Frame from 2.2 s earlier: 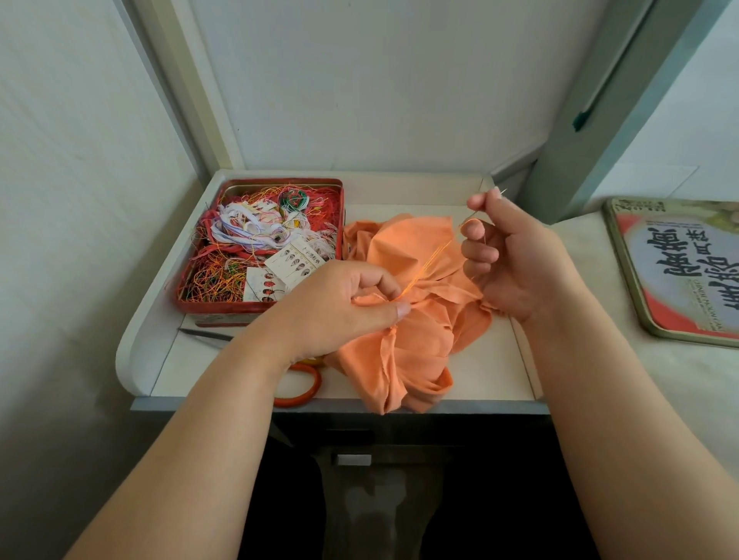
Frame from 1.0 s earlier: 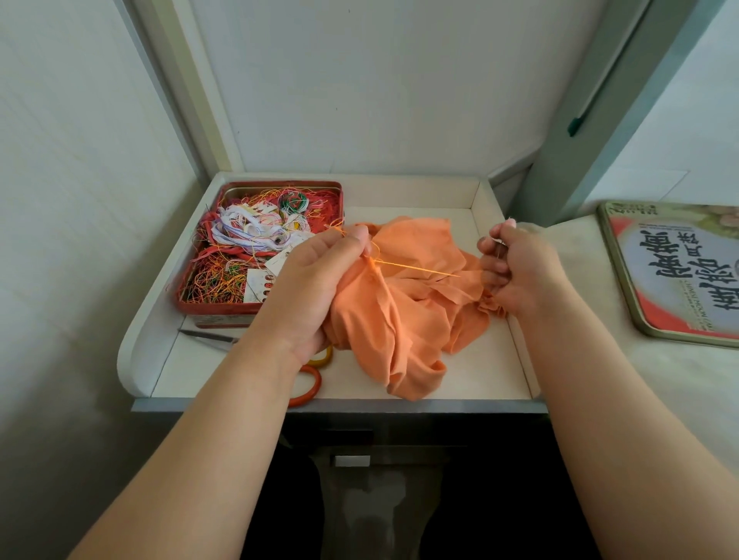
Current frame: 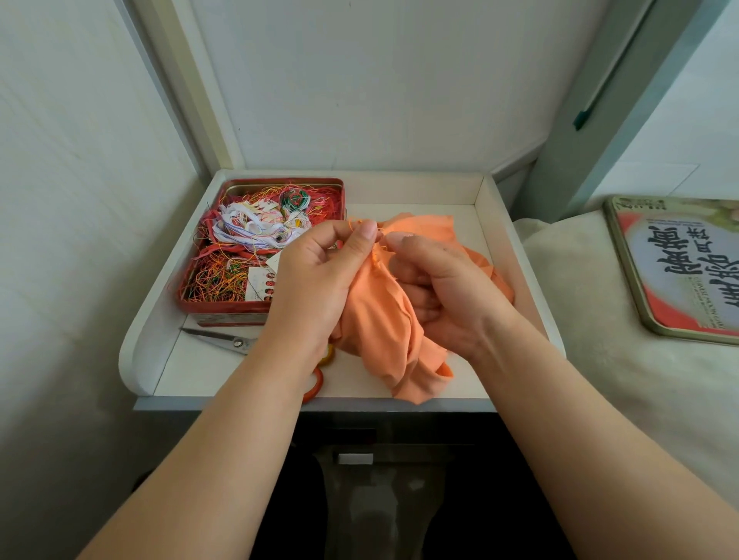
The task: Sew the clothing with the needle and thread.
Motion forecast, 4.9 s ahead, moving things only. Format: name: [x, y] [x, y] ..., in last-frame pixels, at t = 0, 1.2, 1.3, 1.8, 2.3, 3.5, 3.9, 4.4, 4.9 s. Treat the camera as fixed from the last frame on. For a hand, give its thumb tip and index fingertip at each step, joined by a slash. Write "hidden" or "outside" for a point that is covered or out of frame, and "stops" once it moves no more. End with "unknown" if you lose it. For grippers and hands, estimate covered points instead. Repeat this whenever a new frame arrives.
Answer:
sewing needle with orange thread: [387, 238] [395, 265] [401, 259] [469, 218] [431, 259] [398, 263] [466, 224] [487, 214] [503, 230]
left hand: [374, 221]/[381, 241] [398, 249]/[416, 216] [385, 241]/[397, 195] [369, 231]/[379, 239] [353, 220]/[360, 228] [372, 223]/[373, 237] [374, 221]/[389, 244] [402, 277]/[407, 288] [348, 238]/[353, 249]
right hand: [388, 239]/[405, 258] [391, 251]/[407, 273] [400, 251]/[380, 284] [460, 199]/[471, 232] [420, 256]/[427, 280] [383, 252]/[381, 287] [426, 224]/[424, 239] [448, 208]/[448, 226] [500, 222]/[484, 226]

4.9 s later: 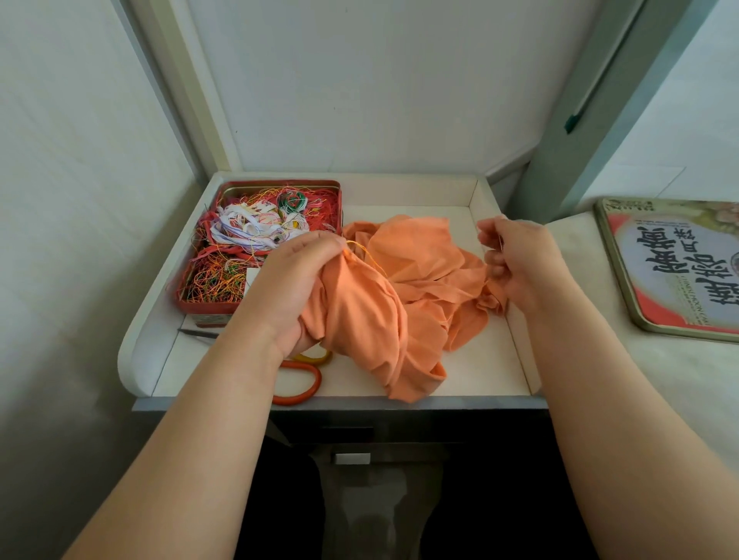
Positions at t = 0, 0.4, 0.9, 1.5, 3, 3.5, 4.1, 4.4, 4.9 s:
orange garment: [398, 298] [394, 292] [403, 298] [389, 314] [387, 312] [392, 312] [397, 311] [404, 309] [411, 307]
sewing needle with orange thread: [497, 231] [534, 219] [506, 219] [371, 270] [372, 268] [387, 261] [391, 254] [426, 227] [472, 210]
left hand: [346, 239]/[351, 249] [306, 216]/[303, 230] [355, 230]/[359, 232] [374, 263]/[376, 268] [356, 245]/[356, 252] [371, 259]/[376, 263] [392, 270]/[402, 269] [393, 280]/[400, 296] [403, 269]/[405, 255]
right hand: [494, 223]/[478, 227] [546, 218]/[524, 215] [499, 223]/[496, 218] [371, 274]/[374, 292] [371, 275]/[377, 300] [386, 260]/[382, 287] [389, 244]/[388, 273] [427, 220]/[416, 250] [468, 205]/[462, 220]

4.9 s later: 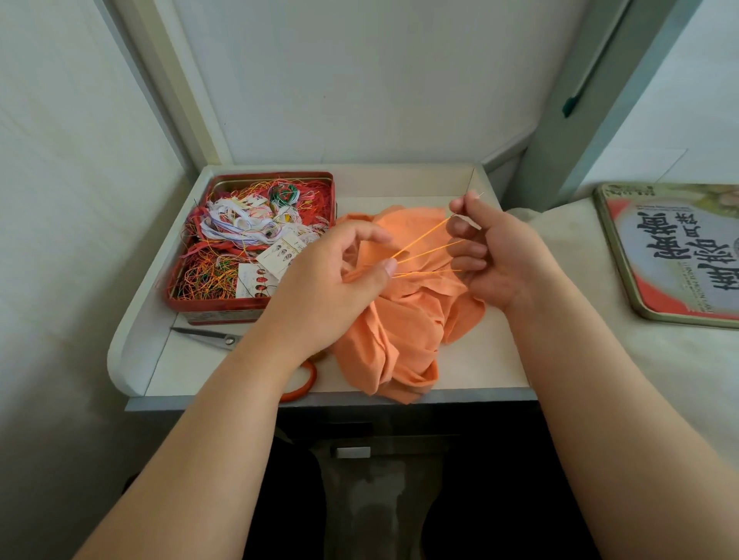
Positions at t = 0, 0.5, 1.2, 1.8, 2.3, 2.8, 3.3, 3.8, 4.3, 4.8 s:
orange garment: [404, 300] [403, 311] [414, 310] [397, 309] [396, 310] [399, 313] [404, 314] [392, 311] [376, 317] [378, 317]
sewing needle with orange thread: [466, 199] [473, 183] [539, 208] [489, 198] [510, 201] [516, 197] [536, 191] [443, 206] [355, 267] [359, 276]
left hand: [395, 261]/[397, 246] [406, 300]/[446, 297] [409, 293]/[424, 230] [369, 281]/[390, 244] [363, 248]/[363, 254] [383, 291]/[388, 275] [395, 321]/[397, 322] [380, 282]/[370, 279] [356, 257]/[362, 266] [338, 257]/[340, 277]
right hand: [463, 193]/[456, 209] [469, 175]/[456, 202] [536, 192]/[536, 196] [478, 193]/[484, 207] [499, 197]/[505, 204] [508, 192]/[511, 202] [530, 184]/[525, 197] [447, 196]/[433, 227] [357, 266]/[357, 293] [370, 275]/[372, 298]

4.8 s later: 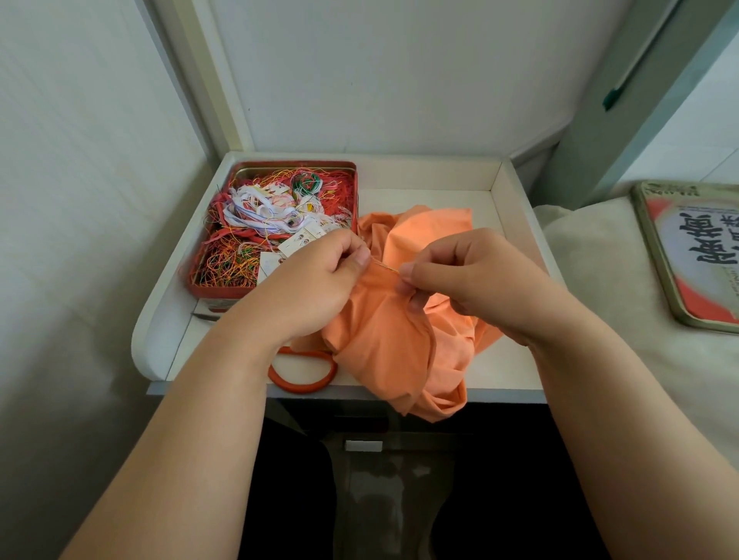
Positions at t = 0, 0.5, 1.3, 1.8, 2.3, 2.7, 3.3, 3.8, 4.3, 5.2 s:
orange garment: [406, 312] [408, 313] [410, 314] [420, 315] [436, 315] [433, 312] [442, 314] [439, 323] [446, 324] [430, 308]
sewing needle with orange thread: [390, 269] [396, 263] [391, 252] [421, 251] [451, 282] [435, 249] [493, 197] [458, 198] [512, 179] [549, 187]
left hand: [367, 249]/[369, 269] [381, 257]/[373, 260] [386, 247]/[391, 251] [416, 270]/[424, 270] [439, 305]/[446, 305] [426, 283]/[431, 285] [438, 330]/[449, 303] [454, 365]/[497, 295] [461, 390]/[498, 270] [402, 229]/[411, 228]
right hand: [402, 268]/[403, 292] [407, 264]/[415, 291] [390, 250]/[395, 293] [415, 224]/[429, 280] [483, 194]/[463, 222] [448, 205]/[429, 265] [489, 186]/[483, 213] [456, 190]/[448, 216] [517, 178]/[509, 190] [529, 169]/[547, 187]

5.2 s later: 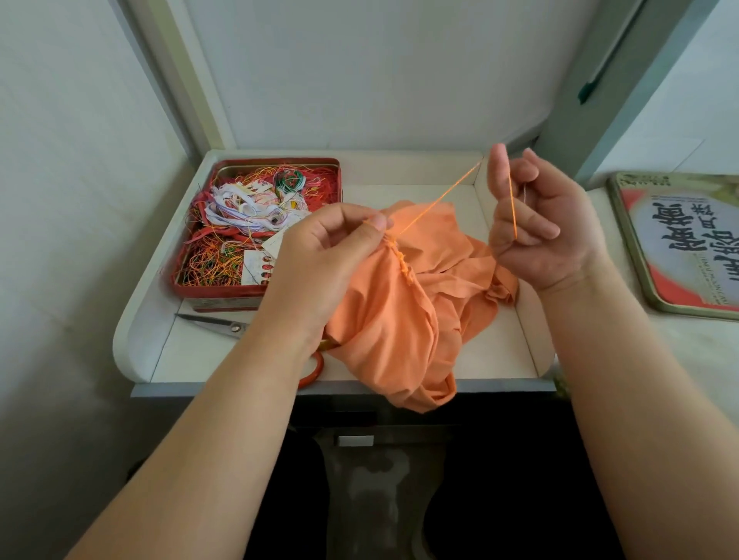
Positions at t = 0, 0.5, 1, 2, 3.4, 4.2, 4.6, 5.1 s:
orange garment: [411, 300] [418, 301] [418, 302] [412, 301] [387, 305] [392, 306] [396, 306] [403, 304]
sewing needle with orange thread: [524, 179] [554, 179] [564, 175] [527, 174] [371, 260] [372, 255] [370, 256] [376, 246]
left hand: [381, 223]/[389, 222] [393, 245]/[399, 248] [397, 245]/[406, 250] [379, 249]/[387, 261] [353, 246]/[357, 259] [357, 240]/[360, 254] [360, 240]/[358, 253] [367, 252]/[366, 249]
right hand: [505, 161]/[522, 178] [546, 159]/[553, 174] [566, 151]/[565, 166] [531, 154]/[516, 186] [374, 263]/[392, 277] [376, 255]/[392, 273] [373, 257]/[391, 273] [376, 238]/[385, 264]

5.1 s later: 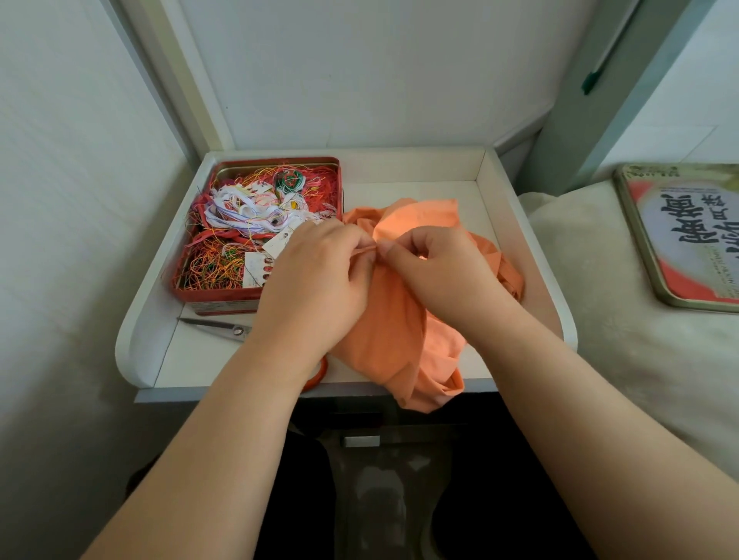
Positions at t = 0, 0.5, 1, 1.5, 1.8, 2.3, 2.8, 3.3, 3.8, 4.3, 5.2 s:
orange garment: [406, 305] [407, 305] [406, 305] [407, 303] [408, 304] [418, 302] [419, 303] [421, 312] [420, 303] [409, 304] [416, 303]
sewing needle with orange thread: [378, 246] [387, 241] [378, 243] [388, 236] [400, 243] [484, 170] [495, 158] [507, 176] [584, 165] [461, 192] [543, 153]
left hand: [368, 253]/[368, 249] [378, 248]/[378, 251] [367, 241]/[368, 242] [383, 240]/[383, 242] [394, 251]/[402, 258] [412, 268]/[422, 287] [415, 271]/[440, 272] [418, 316]/[464, 288] [393, 272]/[410, 222] [374, 237]/[363, 188] [391, 260]/[392, 245]
right hand: [377, 238]/[387, 264] [387, 235]/[400, 276] [376, 242]/[388, 274] [393, 232]/[399, 254] [416, 195]/[404, 260] [480, 161]/[467, 193] [488, 150]/[464, 182] [511, 155]/[485, 179] [587, 157]/[556, 170] [456, 185]/[452, 212] [541, 145]/[526, 166]

